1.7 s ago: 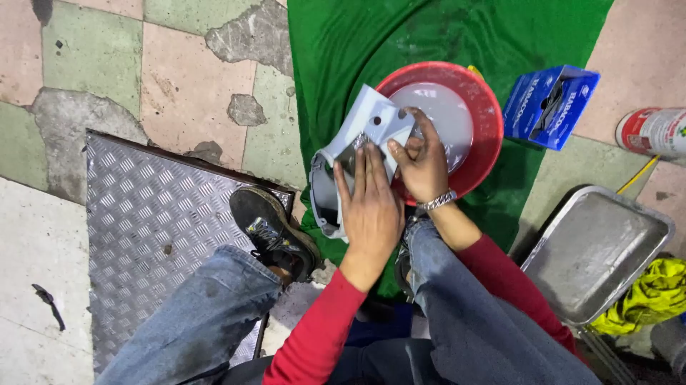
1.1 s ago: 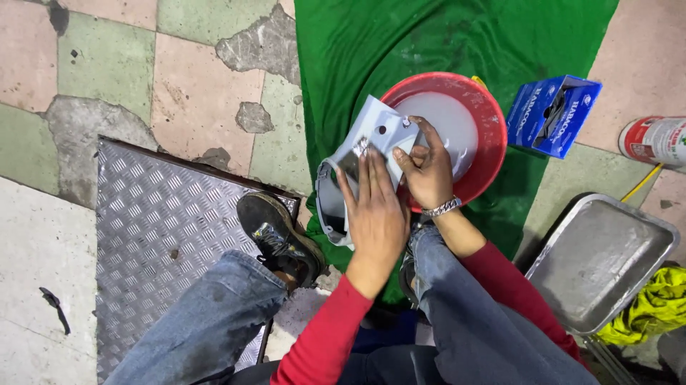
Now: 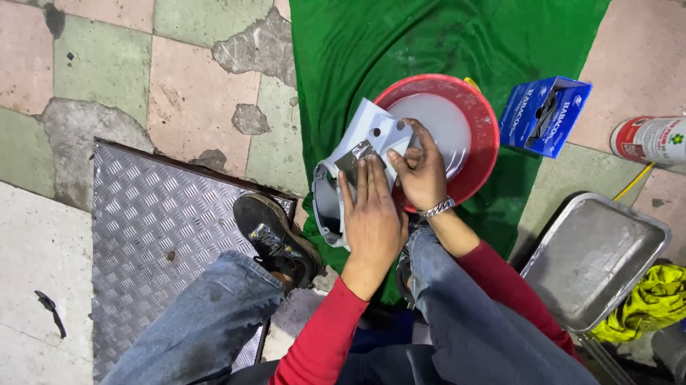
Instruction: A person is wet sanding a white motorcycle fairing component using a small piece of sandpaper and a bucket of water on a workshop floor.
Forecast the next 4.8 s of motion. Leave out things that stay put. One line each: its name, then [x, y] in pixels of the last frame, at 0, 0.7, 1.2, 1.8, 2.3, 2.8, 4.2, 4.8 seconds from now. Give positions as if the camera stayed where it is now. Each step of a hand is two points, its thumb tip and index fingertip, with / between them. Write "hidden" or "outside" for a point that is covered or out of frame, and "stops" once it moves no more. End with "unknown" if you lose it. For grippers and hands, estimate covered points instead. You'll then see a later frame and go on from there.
small dark piece of sandpaper: [357, 159] [355, 154] [355, 142] [355, 154] [355, 139] [356, 157] [351, 139] [348, 140]
left hand: [396, 210]/[375, 158] [398, 206]/[375, 152] [396, 192]/[371, 138] [395, 201]/[372, 152] [400, 186]/[370, 139] [399, 200]/[374, 153] [397, 185]/[367, 137] [390, 169]/[365, 137]

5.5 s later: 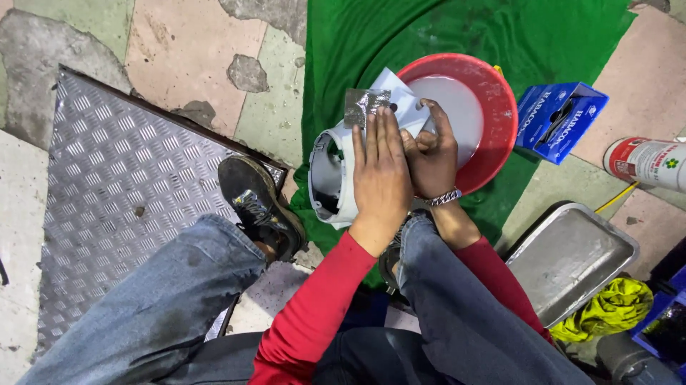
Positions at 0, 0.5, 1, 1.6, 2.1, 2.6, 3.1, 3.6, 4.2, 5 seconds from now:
white motorcycle fairing: [364, 148] [365, 147] [363, 148] [367, 145] [373, 160] [372, 150] [370, 157] [367, 154] [373, 162] [372, 165]
small dark piece of sandpaper: [367, 108] [367, 128] [366, 101] [378, 152] [413, 137] [443, 164] [400, 112] [397, 117] [377, 159] [374, 135]
left hand: [395, 148]/[387, 109] [396, 172]/[388, 131] [390, 149]/[385, 107] [390, 162]/[386, 148] [389, 135]/[389, 116] [333, 112]/[339, 105] [348, 144]/[351, 132] [358, 158]/[351, 130] [375, 214]/[352, 132] [375, 208]/[349, 131]
right hand: [408, 133]/[426, 100] [406, 133]/[423, 101] [409, 134]/[426, 102] [412, 133]/[432, 104] [423, 151]/[432, 136] [450, 153]/[452, 153] [386, 144]/[380, 131] [368, 170]/[368, 130] [365, 208]/[371, 157] [356, 183]/[365, 139]

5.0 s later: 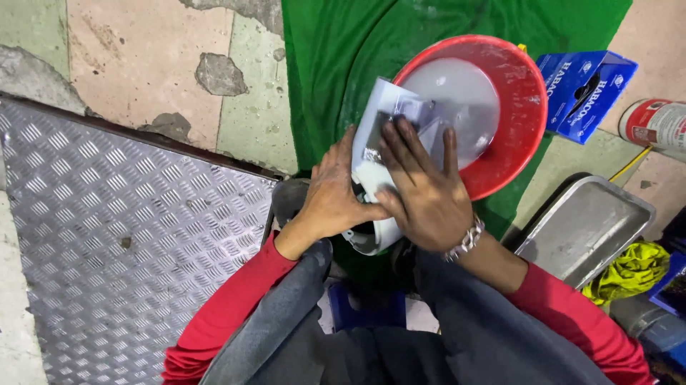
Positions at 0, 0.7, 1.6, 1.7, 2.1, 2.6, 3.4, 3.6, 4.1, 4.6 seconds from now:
white motorcycle fairing: [384, 163] [386, 147] [390, 180] [392, 177] [390, 165] stops
small dark piece of sandpaper: [388, 134] [387, 161] [395, 195] [396, 157] [391, 143] [393, 180] [392, 166] [391, 150] [399, 169] [400, 174]
left hand: [393, 211]/[351, 124] [395, 185]/[352, 112] [402, 252]/[360, 151] [402, 243]/[361, 146] [393, 229]/[353, 137] [403, 238]/[353, 138] [391, 225]/[352, 137] [392, 224]/[351, 135] [397, 228]/[352, 138] [400, 231]/[355, 132]
right hand: [373, 190]/[378, 139] [390, 190]/[378, 157] [385, 247]/[385, 193] [385, 211]/[387, 161] [373, 198]/[387, 138] [387, 236]/[387, 178] [379, 219]/[391, 159] [380, 204]/[386, 150] [403, 199]/[398, 160] [391, 170]/[422, 153]

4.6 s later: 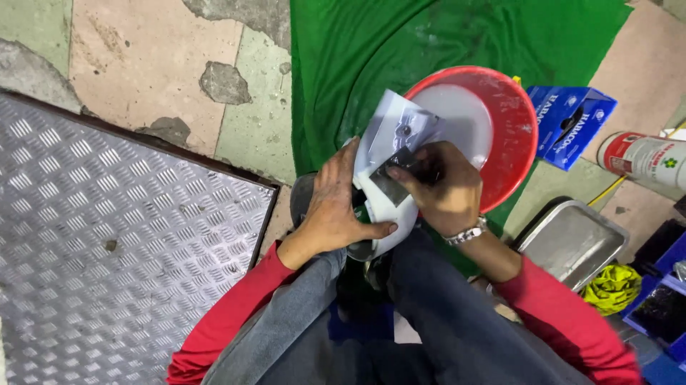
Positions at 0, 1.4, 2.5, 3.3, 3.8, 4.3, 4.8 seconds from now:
white motorcycle fairing: [386, 169] [388, 166] [391, 166] [393, 167] stops
small dark piece of sandpaper: [397, 176] [426, 161] [436, 156] [436, 156] [467, 146] [486, 143] [420, 158]
left hand: [396, 231]/[356, 135] [403, 222]/[358, 137] [406, 220]/[360, 134] stops
right hand: [388, 173]/[418, 158] [412, 152]/[428, 151] [412, 149]/[432, 149] [409, 148]/[431, 150] [437, 138]/[456, 136] [474, 155]/[487, 135] [414, 161]/[424, 150]

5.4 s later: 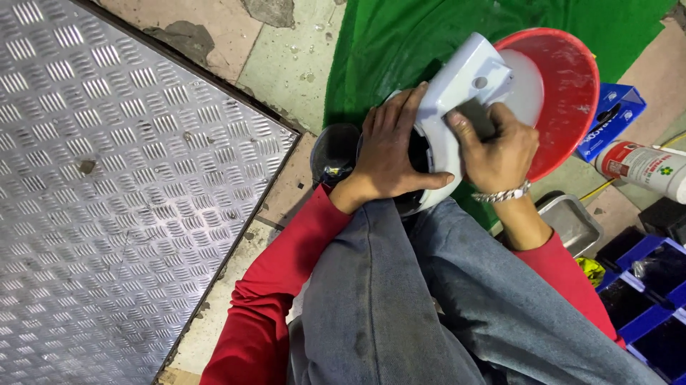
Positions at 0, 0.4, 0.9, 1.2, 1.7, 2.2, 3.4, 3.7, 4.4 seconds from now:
small dark piece of sandpaper: [472, 119] [480, 115] [480, 101] [486, 97] [481, 119] [491, 94] [532, 127] [490, 122] [494, 130]
right hand: [450, 117]/[482, 130] [458, 110]/[488, 127] [456, 92]/[489, 109] [463, 88]/[492, 109] [459, 115]/[490, 135] [465, 90]/[499, 110] [511, 128]/[524, 121] [464, 115]/[484, 119] [472, 125]/[493, 132]

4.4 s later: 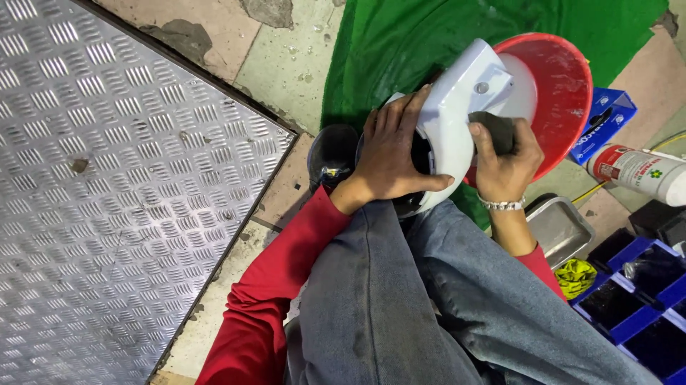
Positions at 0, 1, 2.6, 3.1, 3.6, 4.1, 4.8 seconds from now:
white motorcycle fairing: [448, 126] [444, 122] [428, 123] [429, 125] [426, 125] [421, 128] [419, 128]
small dark piece of sandpaper: [493, 130] [484, 120] hidden [471, 141] [466, 133] [462, 137] [461, 129]
left hand: [449, 181]/[425, 86] [445, 179]/[422, 83] [425, 176]/[404, 80] [429, 186]/[404, 88] [426, 188]/[400, 89] stops
right hand: [471, 125]/[492, 132] [464, 114]/[497, 132] unknown

